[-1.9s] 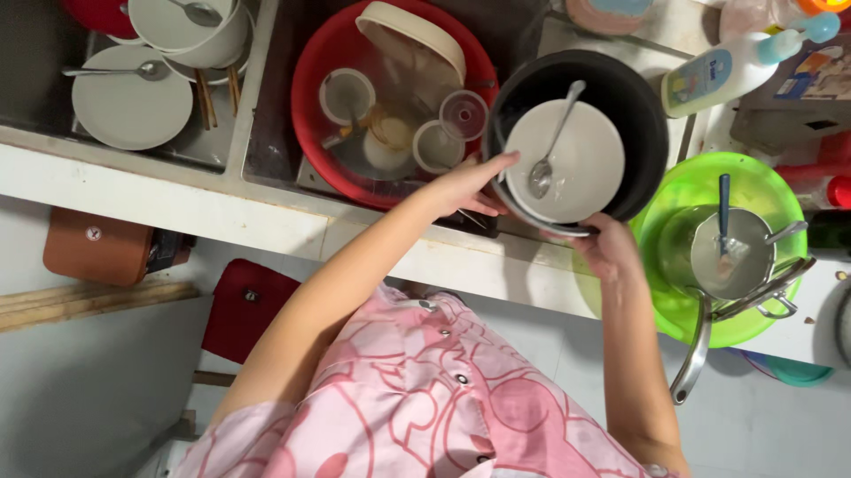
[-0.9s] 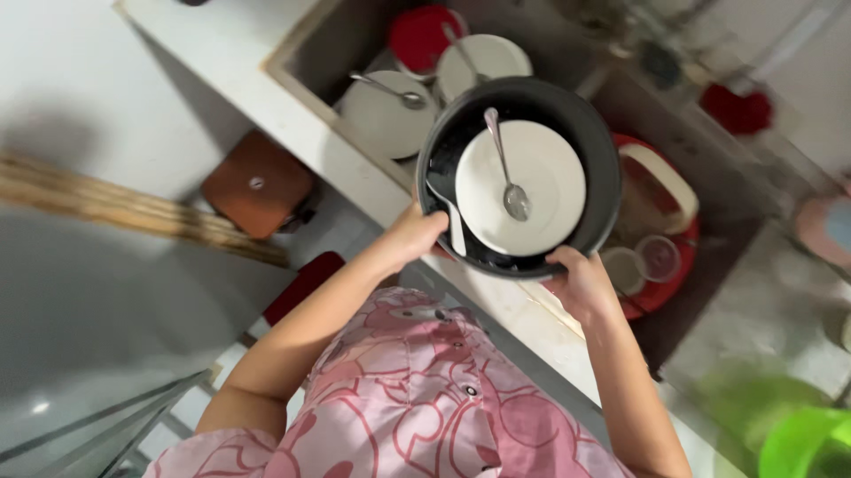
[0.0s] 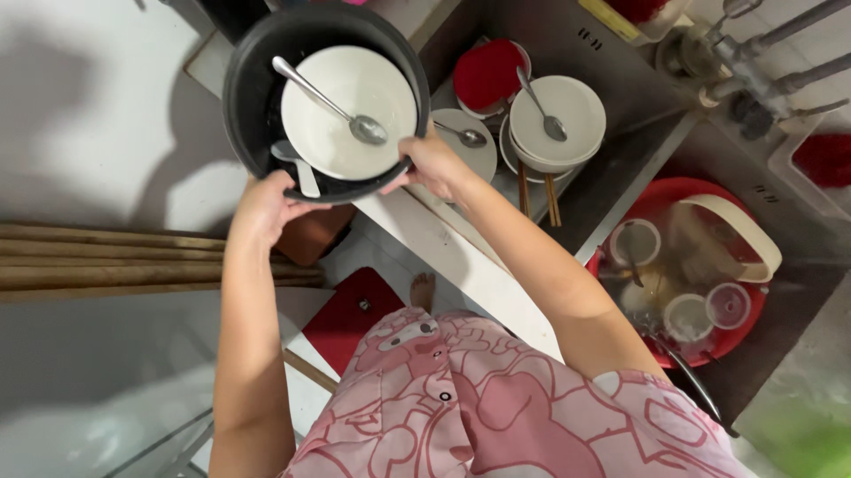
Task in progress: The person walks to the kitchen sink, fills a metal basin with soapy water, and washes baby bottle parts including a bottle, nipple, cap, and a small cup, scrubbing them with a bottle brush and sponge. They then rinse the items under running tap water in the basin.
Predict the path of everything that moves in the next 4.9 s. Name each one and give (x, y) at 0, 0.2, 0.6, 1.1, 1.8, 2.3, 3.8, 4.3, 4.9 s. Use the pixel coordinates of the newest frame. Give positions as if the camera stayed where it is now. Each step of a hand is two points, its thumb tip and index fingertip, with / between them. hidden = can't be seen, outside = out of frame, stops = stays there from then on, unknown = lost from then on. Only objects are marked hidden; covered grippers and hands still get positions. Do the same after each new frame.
brown rice cooker pot with white bowl and spoons: (327, 104) (314, 97) (298, 113) stops
large metal basin: hidden hidden hidden hidden outside outside outside outside (661, 332)
left hand: (293, 174)/(307, 167) (275, 162)/(294, 162) (224, 186)/(156, 175) (548, 253)/(550, 234) (628, 314)/(628, 302) (697, 304)/(670, 325) (807, 457)/(794, 467) (742, 435)/(747, 420) (554, 284)/(539, 253)
right hand: (398, 151)/(405, 106) (383, 139)/(403, 94) (482, 193)/(476, 171) (717, 409)/(710, 391) outside outside outside outside (672, 398)/(664, 387)

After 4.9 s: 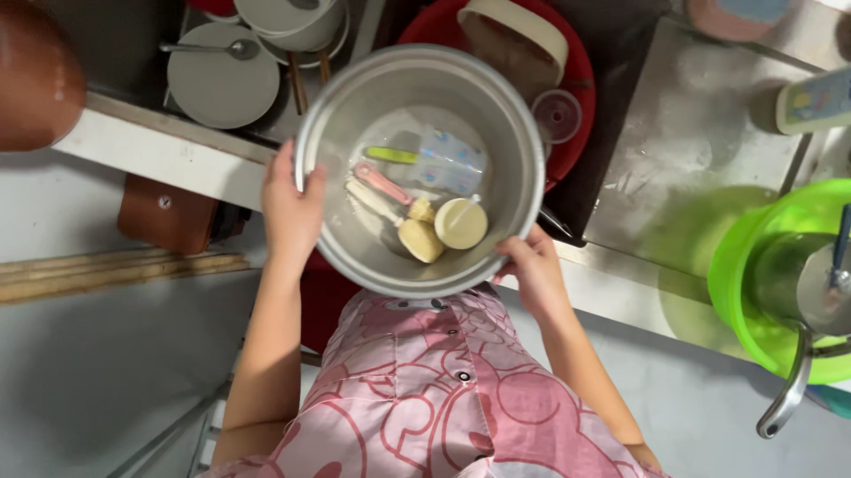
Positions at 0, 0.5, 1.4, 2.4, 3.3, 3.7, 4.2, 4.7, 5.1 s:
large metal basin: (420, 170) (325, 158) (331, 171) stops
small pale yellow cup: (460, 223) (460, 223) (413, 151) (460, 154) (498, 34) outside outside outside outside
clear plastic cup with cartoon print: (449, 162) (449, 162) hidden (389, 141) (356, 117) stops
clear oral syringe barrel: (460, 214) (460, 214) (426, 132) (366, 172) stops
white syringe plunger: (475, 200) (475, 200) (441, 119) hidden hidden hidden hidden hidden hidden
left hand: (321, 165)/(291, 138) (245, 153)/(221, 121) (412, 137)/(409, 103) (374, 149)/(370, 151) (363, 73)/(361, 72) outside outside outside outside
right hand: (505, 242)/(497, 234) (416, 230)/(408, 226) (388, 188)/(404, 106) (424, 191)/(463, 114) (456, 68)/outside outside outside (440, 1)/outside (441, 0)/outside

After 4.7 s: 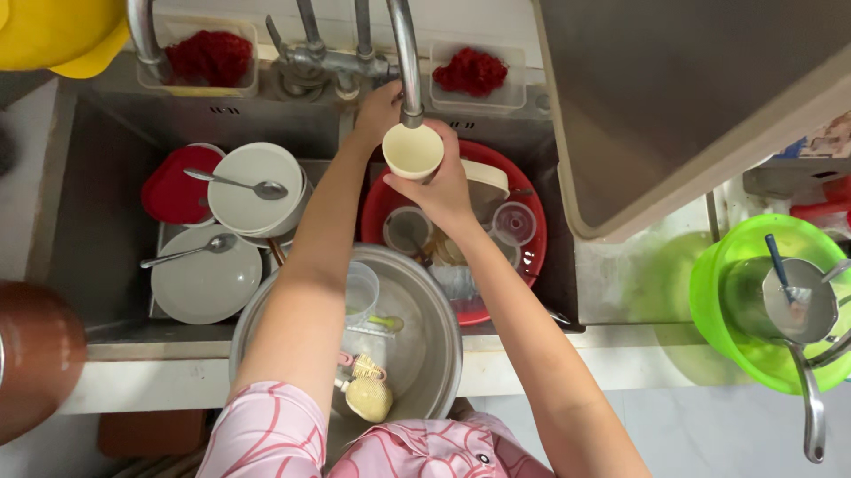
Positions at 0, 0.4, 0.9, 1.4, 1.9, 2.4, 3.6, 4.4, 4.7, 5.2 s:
small pale yellow cup: (412, 151) (415, 150) (445, 160) (483, 201) (534, 211) (702, 134) (557, 241) (384, 332) (367, 334) (370, 340)
small sponge brush with pink handle: (355, 362) (355, 362) (355, 362) (355, 362) (355, 362) (355, 362) (355, 362) (340, 328) (331, 358) (348, 350)
left hand: (409, 90)/(415, 77) (411, 54)/(420, 49) (406, 129)/(421, 116) (483, 231)/(485, 167) (505, 231)/(522, 178) (689, 152)/(680, 98) (542, 246)/(524, 187) (324, 324)/(315, 322) (325, 354)/(328, 339) (351, 346)/(359, 341)
right hand: (389, 178)/(422, 124) (389, 176)/(425, 124) (415, 185)/(458, 134) (460, 231)/(499, 177) (694, 198)/(742, 151) (722, 154)/(744, 98) (539, 277)/(533, 194) (384, 347)/(387, 293) (371, 351)/(369, 294) (378, 359)/(366, 299)

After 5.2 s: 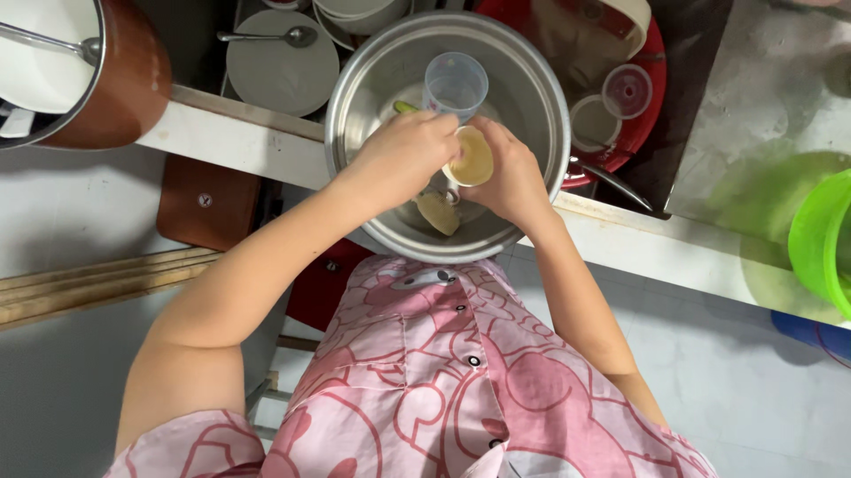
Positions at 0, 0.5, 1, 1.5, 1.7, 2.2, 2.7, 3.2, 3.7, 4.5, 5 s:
small pale yellow cup: (469, 157) (505, 144) (512, 100) (492, 118) (476, 184) (486, 185) stops
clear plastic cup with cartoon print: (455, 88) (455, 88) (460, 94) (445, 99) (426, 86) (512, 116) (511, 114) (494, 123) (494, 132) (551, 113) (574, 111)
small sponge brush with pink handle: (452, 154) (405, 151) (424, 171) (424, 171) (424, 171) (424, 171) (419, 171) (451, 114) (478, 144) (432, 185) (440, 175)
baby spoon with lime green handle: (408, 109) (408, 109) (408, 109) (408, 109) (408, 109) (408, 109) (408, 109) (408, 109) (408, 109) (408, 109) (501, 91)
left hand: (445, 161)/(453, 159) (406, 155)/(396, 141) (437, 123)/(444, 124) (419, 148)/(430, 136) (411, 134)/(412, 123) (419, 115)/(437, 89) (398, 156)/(400, 132) (433, 120)/(418, 106) (472, 140)/(466, 143) (426, 172)/(418, 158) (497, 103)/(508, 100)
right hand: (460, 190)/(469, 120) (489, 169)/(517, 105) (521, 120)/(518, 51) (508, 142)/(502, 76) (485, 208)/(485, 148) (484, 156)/(534, 71) (486, 150)/(533, 70) (475, 159)/(510, 79) (486, 171)/(510, 87) (509, 153)/(582, 76) (526, 148)/(607, 73)

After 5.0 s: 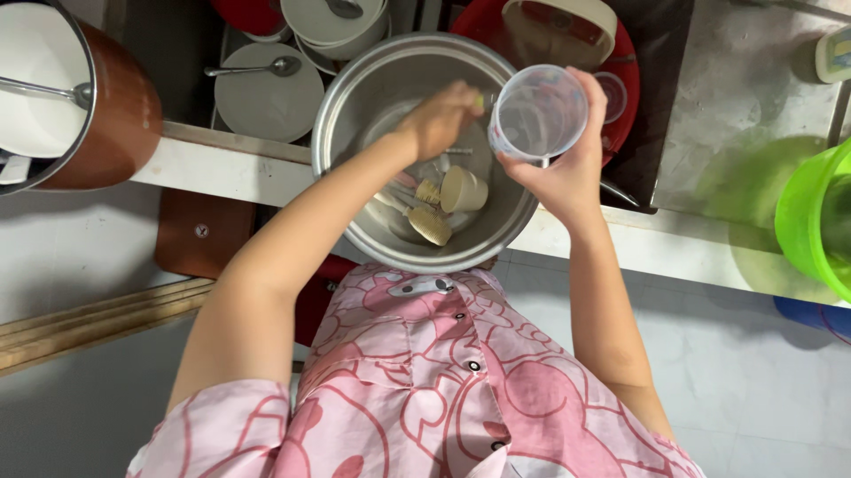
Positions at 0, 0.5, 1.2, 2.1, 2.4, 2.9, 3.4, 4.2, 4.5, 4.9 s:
clear plastic cup with cartoon print: (539, 116) (478, 107) (504, 94) (496, 106) (479, 96) (461, 112) (466, 128) (478, 144) stops
baby spoon with lime green handle: (473, 102) (413, 201) (420, 194) (406, 144) stops
clear oral syringe barrel: (455, 151) hidden hidden hidden (442, 132) (414, 146) (415, 103) (464, 156) (466, 154) (463, 161)
white syringe plunger: hidden hidden hidden hidden hidden hidden (431, 76) (442, 119) (445, 117) (431, 87)
left hand: (473, 114)/(484, 110) (464, 118)/(468, 126) (470, 114)/(479, 119) (483, 99)/(476, 91) (456, 88)/(454, 110) (429, 77)/(436, 105) (440, 82)/(445, 72) (448, 119)/(454, 115) (441, 105)/(443, 109) (426, 71)/(446, 93)
right hand: (501, 155)/(572, 78) (496, 131)/(477, 70) (506, 116)/(486, 67) (503, 121)/(519, 54) (486, 107)/(454, 82) (463, 150)/(485, 65) (470, 172)/(494, 95) (465, 113)/(451, 146) (464, 111)/(463, 145) (460, 130)/(445, 145)

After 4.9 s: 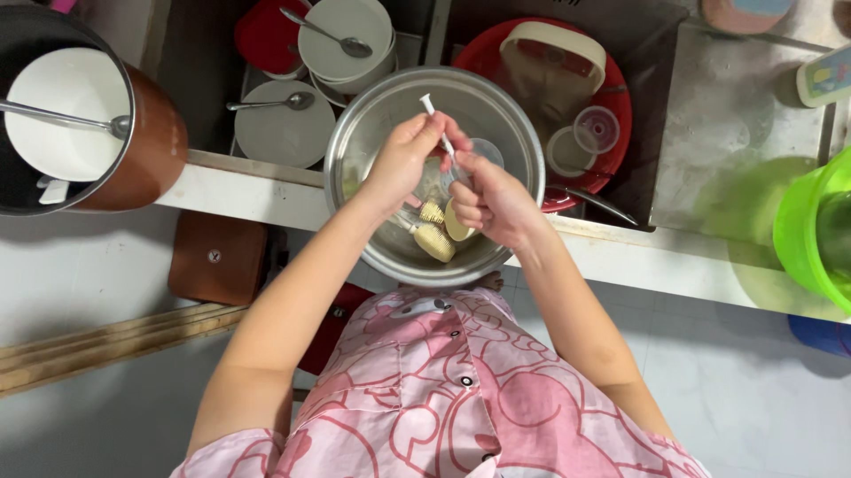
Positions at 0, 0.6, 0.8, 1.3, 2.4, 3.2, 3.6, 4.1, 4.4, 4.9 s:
clear plastic cup with cartoon print: (479, 161) (479, 161) (479, 161) (476, 177) (497, 104) (504, 111) (460, 102) (442, 134) (438, 127) (438, 127)
clear oral syringe barrel: (457, 173) (478, 181) (511, 165) (520, 171) (469, 176) (468, 175) (495, 168) (513, 168) (506, 165) (495, 166)
white syringe plunger: (435, 119) (435, 53) hidden hidden hidden hidden hidden hidden hidden hidden
thin straw cleaning brush with ring handle: hidden hidden hidden hidden (443, 230) (443, 230) (443, 230) (443, 230) (445, 220) (441, 148)
left hand: (430, 105)/(449, 124) (437, 63)/(444, 70) (411, 152)/(409, 145) (482, 158)/(454, 138) (443, 130)/(476, 54) (459, 140)/(482, 77) (418, 111)/(421, 58) (431, 116)/(409, 108) (444, 216)/(448, 207) (444, 147)/(445, 142)
right hand: (462, 157)/(448, 171) (488, 171)/(467, 181) (519, 157)/(492, 160) (524, 171)/(509, 167) (465, 185)/(451, 178) (467, 184)/(453, 172) (493, 175)/(484, 178) (508, 173)/(501, 175) (502, 171)/(491, 174) (492, 174)/(480, 180)

